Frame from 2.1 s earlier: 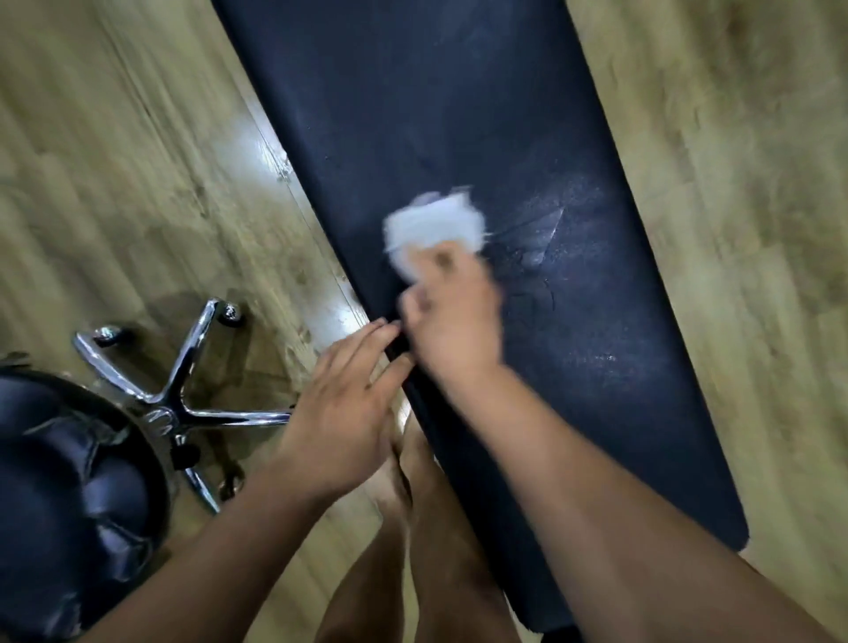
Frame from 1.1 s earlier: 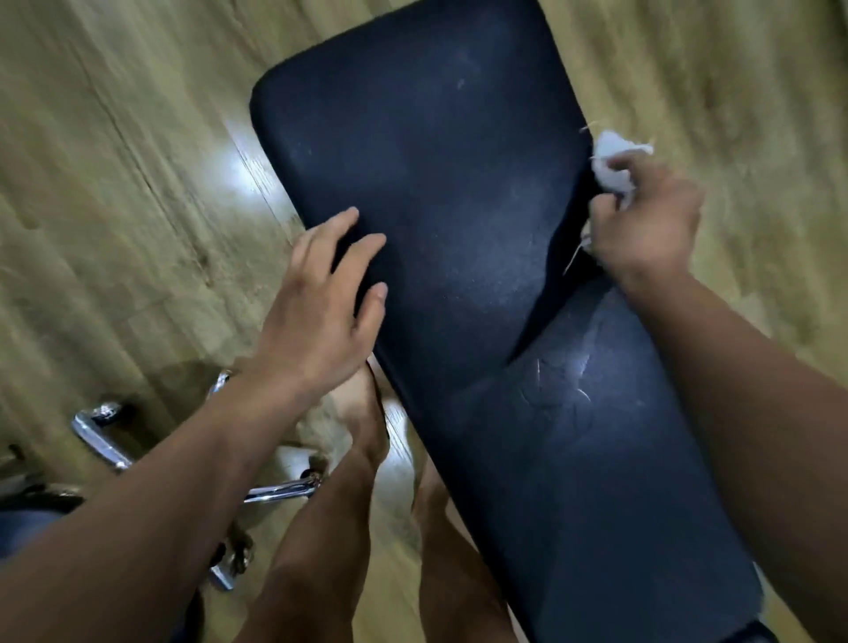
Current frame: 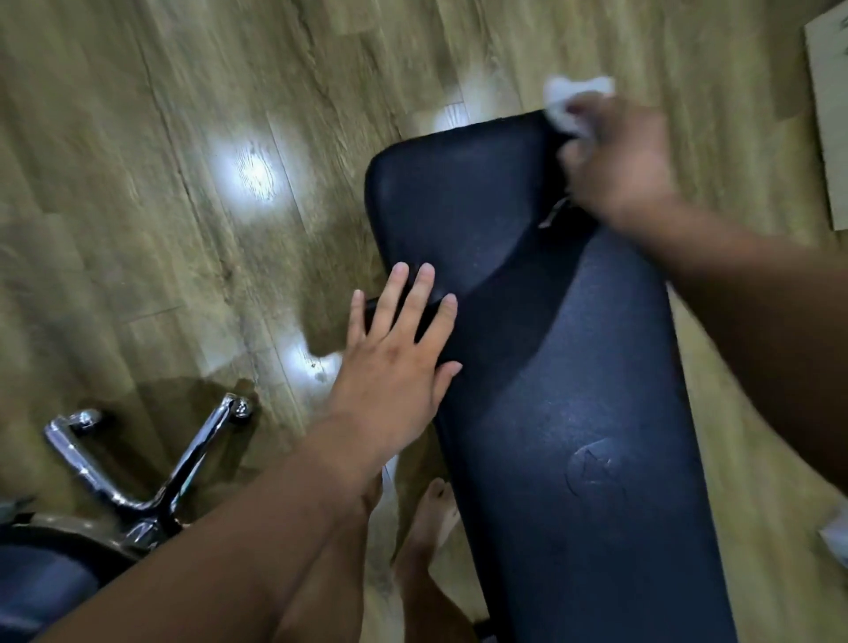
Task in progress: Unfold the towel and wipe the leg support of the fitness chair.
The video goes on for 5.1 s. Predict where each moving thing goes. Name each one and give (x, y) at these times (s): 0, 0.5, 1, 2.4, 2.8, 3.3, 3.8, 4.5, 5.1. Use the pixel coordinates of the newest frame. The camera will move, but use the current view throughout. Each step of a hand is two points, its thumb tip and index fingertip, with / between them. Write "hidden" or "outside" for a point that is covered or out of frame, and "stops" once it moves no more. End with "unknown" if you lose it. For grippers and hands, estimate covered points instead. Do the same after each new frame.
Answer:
small white frayed towel: (574, 103) (500, 119) (639, 262) (686, 406) outside outside (558, 558) (400, 316) (395, 312)
left hand: (449, 359)/(440, 298) (444, 359)/(436, 299) (514, 392)/(557, 259) (517, 415)/(618, 271) (510, 407)/(635, 328) (541, 459)/(576, 414) (451, 399)/(442, 348) (379, 384)/(386, 369) (423, 425)/(428, 381)
right hand: (592, 146)/(573, 131) (515, 164)/(489, 129) (682, 325)/(645, 304) (697, 458)/(689, 433) outside outside (525, 533)/(547, 514) (421, 392)/(415, 370) (413, 355)/(413, 331)

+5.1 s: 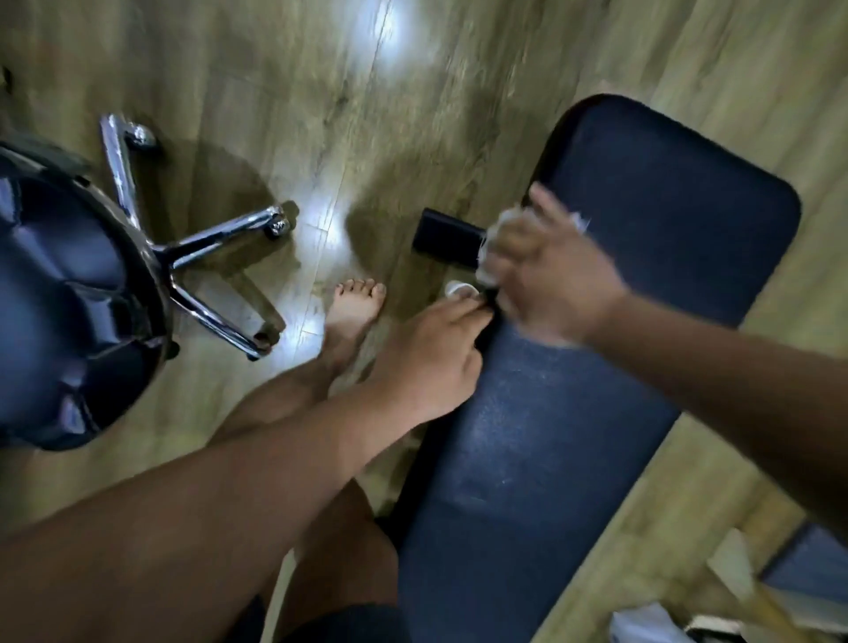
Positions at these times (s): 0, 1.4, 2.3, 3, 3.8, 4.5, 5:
small white frayed towel: (506, 239) (498, 234) (566, 103) (752, 157) (691, 116) (749, 363) (685, 438)
left hand: (470, 341)/(491, 312) (533, 396)/(569, 329) (552, 246)/(596, 221) (598, 223)/(663, 199) (597, 225)/(600, 225) (607, 335)/(759, 246) (616, 340)/(761, 244)
right hand: (501, 283)/(502, 265) (515, 239)/(506, 245) (625, 104)/(585, 102) (780, 151)/(749, 153) (720, 135)/(678, 120) (753, 329)/(774, 298) (677, 434)/(699, 415)

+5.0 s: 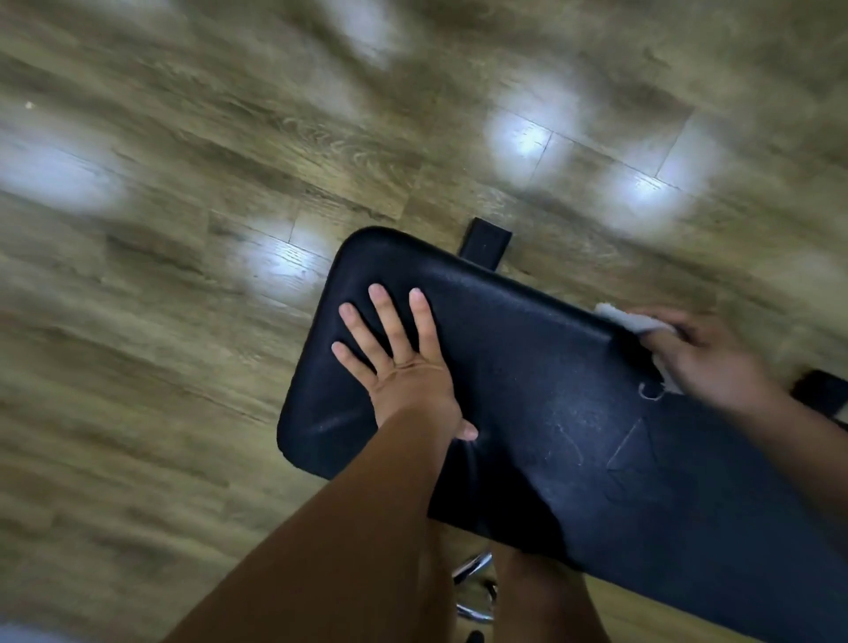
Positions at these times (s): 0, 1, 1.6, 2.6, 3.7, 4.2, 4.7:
small white frayed towel: (639, 327) (424, 242) (519, 279) (723, 384) (748, 379) outside outside
left hand: (485, 426)/(393, 291) (486, 433)/(403, 288) (489, 437)/(401, 288) (568, 471)/(519, 328) (670, 492)/(593, 363) (731, 503)/(786, 401) outside
right hand: (635, 324)/(609, 308) (407, 260)/(416, 226) (519, 287)/(523, 271) (750, 380)/(745, 377) (769, 412)/(750, 374) outside outside

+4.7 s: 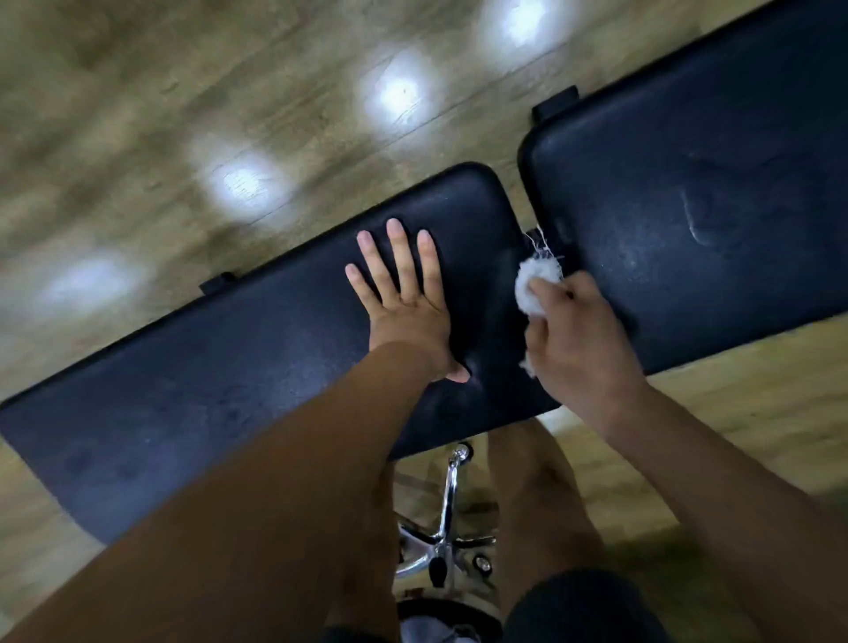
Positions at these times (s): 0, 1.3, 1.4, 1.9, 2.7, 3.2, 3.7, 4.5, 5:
small white frayed towel: (537, 285) (431, 451) (454, 448) (447, 448) (583, 396) (603, 299) (591, 348) (580, 331) (642, 385)
left hand: (480, 369)/(400, 232) (470, 381)/(426, 231) (471, 380)/(427, 231) (473, 376)/(425, 230) (469, 382)/(428, 232) (474, 384)/(422, 229) (474, 380)/(415, 231) (476, 384)/(420, 230) (620, 345)/(710, 174)
right hand: (529, 295)/(525, 263) (435, 459)/(466, 432) (480, 443)/(506, 418) (459, 453)/(476, 427) (578, 408)/(594, 384) (581, 334)/(569, 318) (603, 366)/(579, 355) (601, 371)/(579, 345) (637, 394)/(660, 378)

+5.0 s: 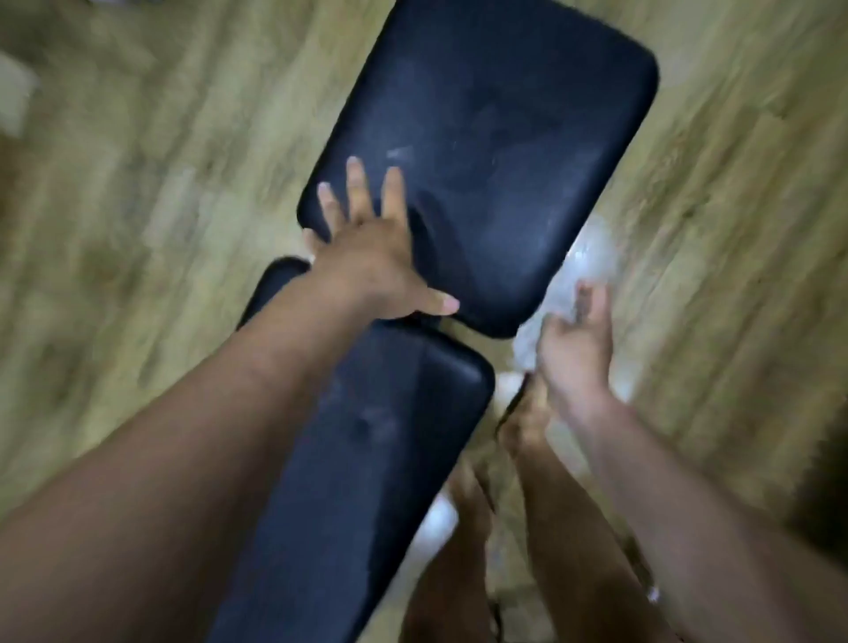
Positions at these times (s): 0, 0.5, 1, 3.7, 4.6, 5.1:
small white frayed towel: (543, 325) (626, 158) (656, 102) (367, 58) (558, 367) hidden
left hand: (457, 305)/(402, 154) (504, 219)/(540, 51) (497, 219)/(532, 59) unknown
right hand: (548, 336)/(549, 308) (626, 178)/(636, 142) (645, 128)/(653, 98) (367, 45)/(371, 55) (589, 323)/(570, 327) unknown

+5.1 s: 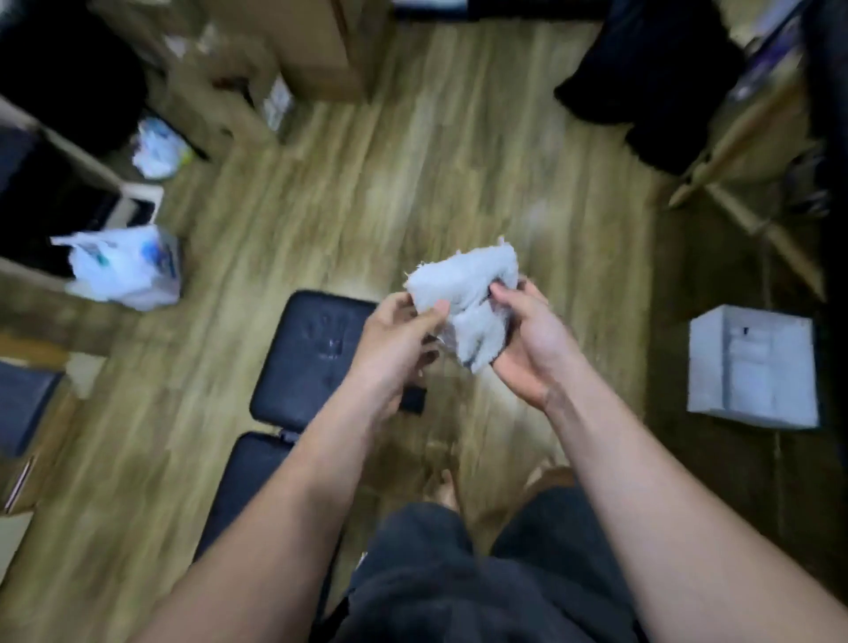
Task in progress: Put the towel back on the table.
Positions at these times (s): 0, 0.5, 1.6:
small white frayed towel: (466, 300) outside outside
left hand: (451, 304)/(439, 303) outside outside
right hand: (484, 288)/(485, 271) outside outside

